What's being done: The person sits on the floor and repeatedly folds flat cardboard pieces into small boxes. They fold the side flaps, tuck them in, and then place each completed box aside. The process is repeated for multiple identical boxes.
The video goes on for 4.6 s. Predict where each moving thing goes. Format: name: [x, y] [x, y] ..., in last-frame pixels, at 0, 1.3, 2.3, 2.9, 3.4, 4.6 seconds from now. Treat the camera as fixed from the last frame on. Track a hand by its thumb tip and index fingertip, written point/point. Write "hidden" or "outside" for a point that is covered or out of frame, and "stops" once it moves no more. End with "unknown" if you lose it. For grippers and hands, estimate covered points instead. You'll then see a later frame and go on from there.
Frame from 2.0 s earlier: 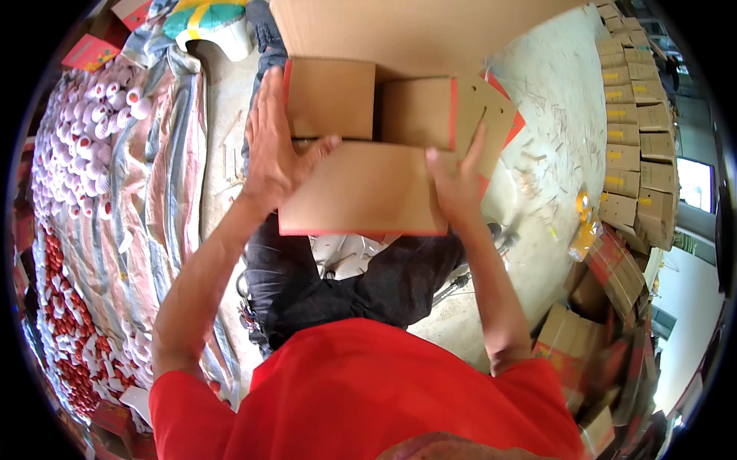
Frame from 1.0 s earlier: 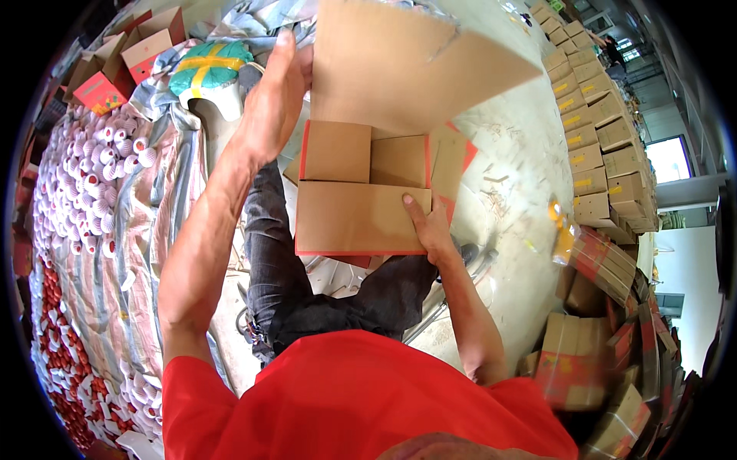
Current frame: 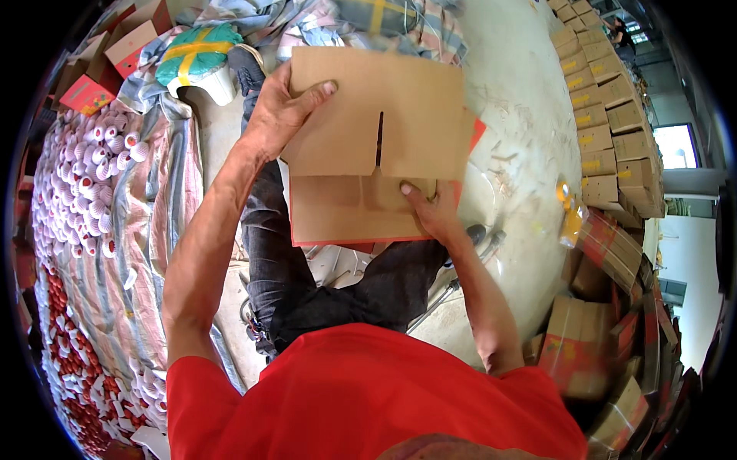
red and brown cardboard box: [371, 163] [364, 159] [357, 178] [344, 216] [355, 221] [370, 192]
left hand: [334, 82]/[330, 69] [330, 94]/[315, 70] [330, 130]/[351, 100] [305, 193]/[316, 155] [334, 255]/[348, 195] [309, 205]/[302, 189]
right hand: [405, 187]/[411, 170] [428, 139]/[465, 67] [417, 171]/[435, 111] [404, 201]/[422, 168] [396, 260]/[400, 222] [424, 168]/[453, 126]

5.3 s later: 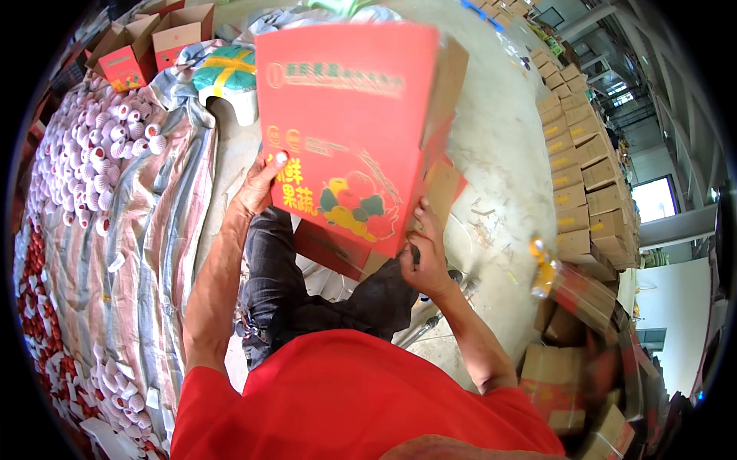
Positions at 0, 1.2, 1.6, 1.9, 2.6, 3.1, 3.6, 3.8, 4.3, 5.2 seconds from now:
red and brown cardboard box: [355, 133] [351, 215] [344, 218] [346, 217] [342, 211] [344, 203] [345, 201] [362, 195] [398, 203] hidden
left hand: [284, 154]/[295, 139] [370, 206]/[356, 179] [351, 204]/[341, 178] [338, 196]/[339, 181] [344, 201]/[335, 171] [353, 195]/[338, 179] [354, 193]/[337, 183] [379, 262]/[372, 238] [407, 205]/[411, 191] [261, 168]/[265, 164]
right hand: [410, 243]/[411, 228] [398, 249]/[408, 224] [400, 254]/[409, 228] [404, 250]/[409, 223] [399, 239]/[407, 217] [401, 237]/[405, 216] [400, 225]/[402, 209] [416, 232]/[418, 216] [503, 223]/[494, 219] [429, 248]/[430, 243]

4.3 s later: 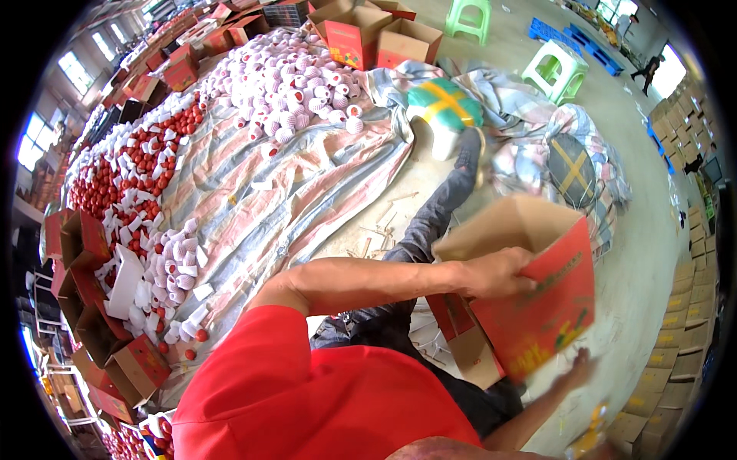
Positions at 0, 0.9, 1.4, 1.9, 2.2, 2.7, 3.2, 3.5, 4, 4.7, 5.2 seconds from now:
red and brown cardboard box: [466, 333] [466, 333] [521, 266] [531, 257] [593, 220] [612, 229] [560, 305] [592, 309] [611, 295] [648, 262] [650, 217]
left hand: [532, 287]/[541, 278] [431, 192]/[436, 191] [448, 257]/[452, 242] [453, 232]/[447, 226] [479, 202]/[474, 202] [468, 201]/[481, 197] [514, 231]/[559, 253] [552, 321]/[590, 326] [575, 266]/[573, 232] [625, 220]/[613, 208] [578, 240]/[582, 238]
right hand: [593, 359]/[589, 352] [522, 346]/[525, 344] [514, 343]/[516, 344] [539, 331]/[528, 342] [581, 333]/[569, 325] [660, 353]/[663, 325] [670, 334]/[661, 313] [663, 326]/[661, 312] [663, 320]/[666, 311] [623, 210]/[622, 204] [540, 234]/[542, 221]

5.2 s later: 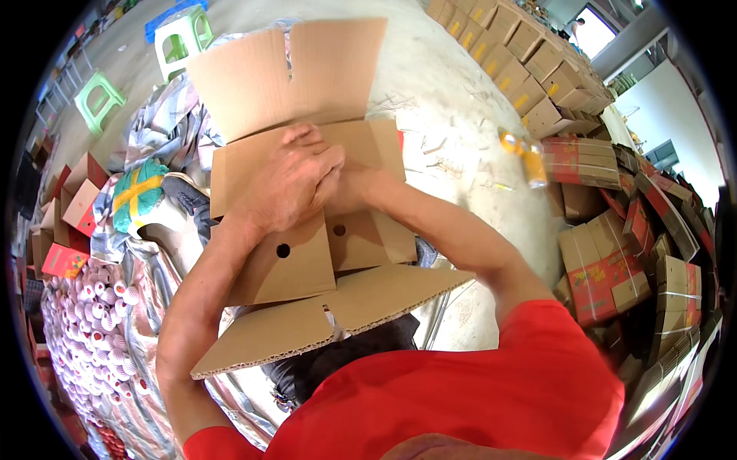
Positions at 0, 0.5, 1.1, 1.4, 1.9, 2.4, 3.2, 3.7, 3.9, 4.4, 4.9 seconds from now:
red and brown cardboard box: [313, 213] [308, 218] [285, 190] [296, 202] [290, 187] [299, 190] [290, 208] [297, 264] [300, 269] [330, 304] [333, 316]
left hand: [333, 175]/[335, 166] [276, 213]/[273, 172] [273, 203]/[263, 179] [295, 190]/[296, 160] [272, 190]/[280, 178] [242, 267]/[256, 255] [236, 235]/[254, 262] [250, 308]/[229, 270] [277, 329]/[262, 297] [297, 366]/[290, 352] [300, 370]/[289, 353]
right hand: [307, 198]/[296, 185] [341, 186]/[328, 158] [333, 179]/[324, 142] [301, 209]/[295, 177] [314, 216]/[303, 206] [320, 232]/[308, 200] [363, 161]/[349, 144] [364, 256]/[354, 255] [370, 279]/[361, 279] [377, 310]/[368, 308] [378, 312]/[368, 310]

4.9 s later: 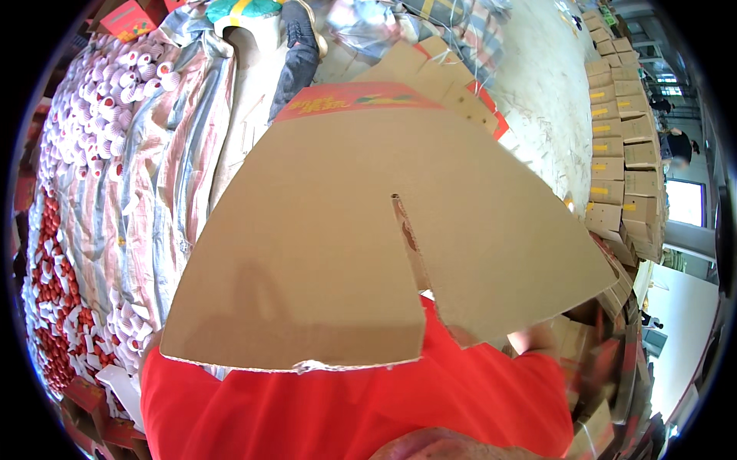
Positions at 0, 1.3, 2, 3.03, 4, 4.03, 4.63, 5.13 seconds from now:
red and brown cardboard box: [371, 213] [389, 92] [386, 99] [393, 112] [405, 113] [403, 111] [392, 104] [393, 106]
left hand: [292, 242]/[296, 219] [341, 121]/[337, 99] [348, 103]/[331, 100] outside [381, 50]/[382, 44] [380, 42]/[380, 36] [376, 36]/[351, 22] [373, 47]/[345, 30]
right hand: [417, 238]/[413, 230] [453, 149]/[442, 111] [445, 121]/[448, 112] [433, 133]/[445, 133] [426, 143]/[432, 135] [426, 139]/[432, 130] [435, 124]/[440, 116] [441, 119]/[447, 119]

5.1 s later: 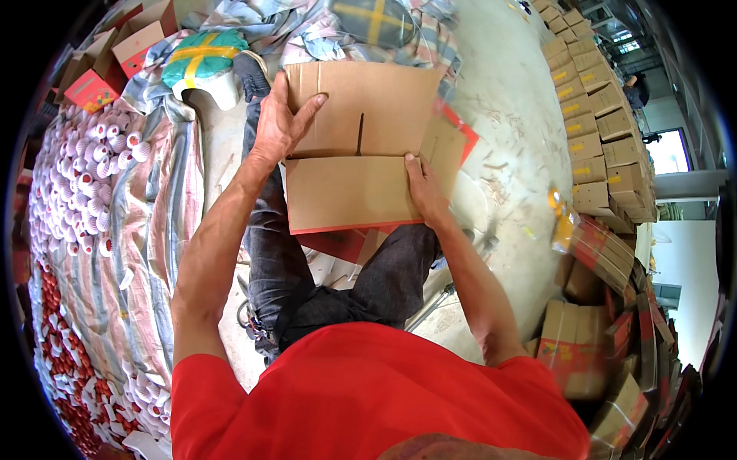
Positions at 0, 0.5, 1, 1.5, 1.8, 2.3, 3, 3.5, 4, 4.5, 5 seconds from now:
red and brown cardboard box: [357, 152] [353, 156] [342, 181] [342, 210] [346, 223] [356, 194] [367, 173] [382, 146] [356, 202] [346, 205] [351, 200]
left hand: [325, 97]/[295, 83] [317, 97]/[298, 79] [302, 113]/[287, 72] [318, 173]/[335, 141] [322, 200]/[335, 168] [347, 233]/[357, 173] [308, 176]/[299, 174] [279, 136]/[277, 138] [356, 286]/[353, 274] [323, 221]/[325, 205] [357, 218]/[345, 204]
right hand: [408, 155]/[415, 149] [417, 83]/[436, 48] [390, 127]/[408, 109] [392, 173]/[415, 146] [390, 207]/[416, 186] [386, 212]/[390, 186] [407, 148]/[422, 122] [482, 157]/[481, 138] [434, 171]/[412, 172] [411, 198]/[413, 177] [418, 185]/[417, 173]

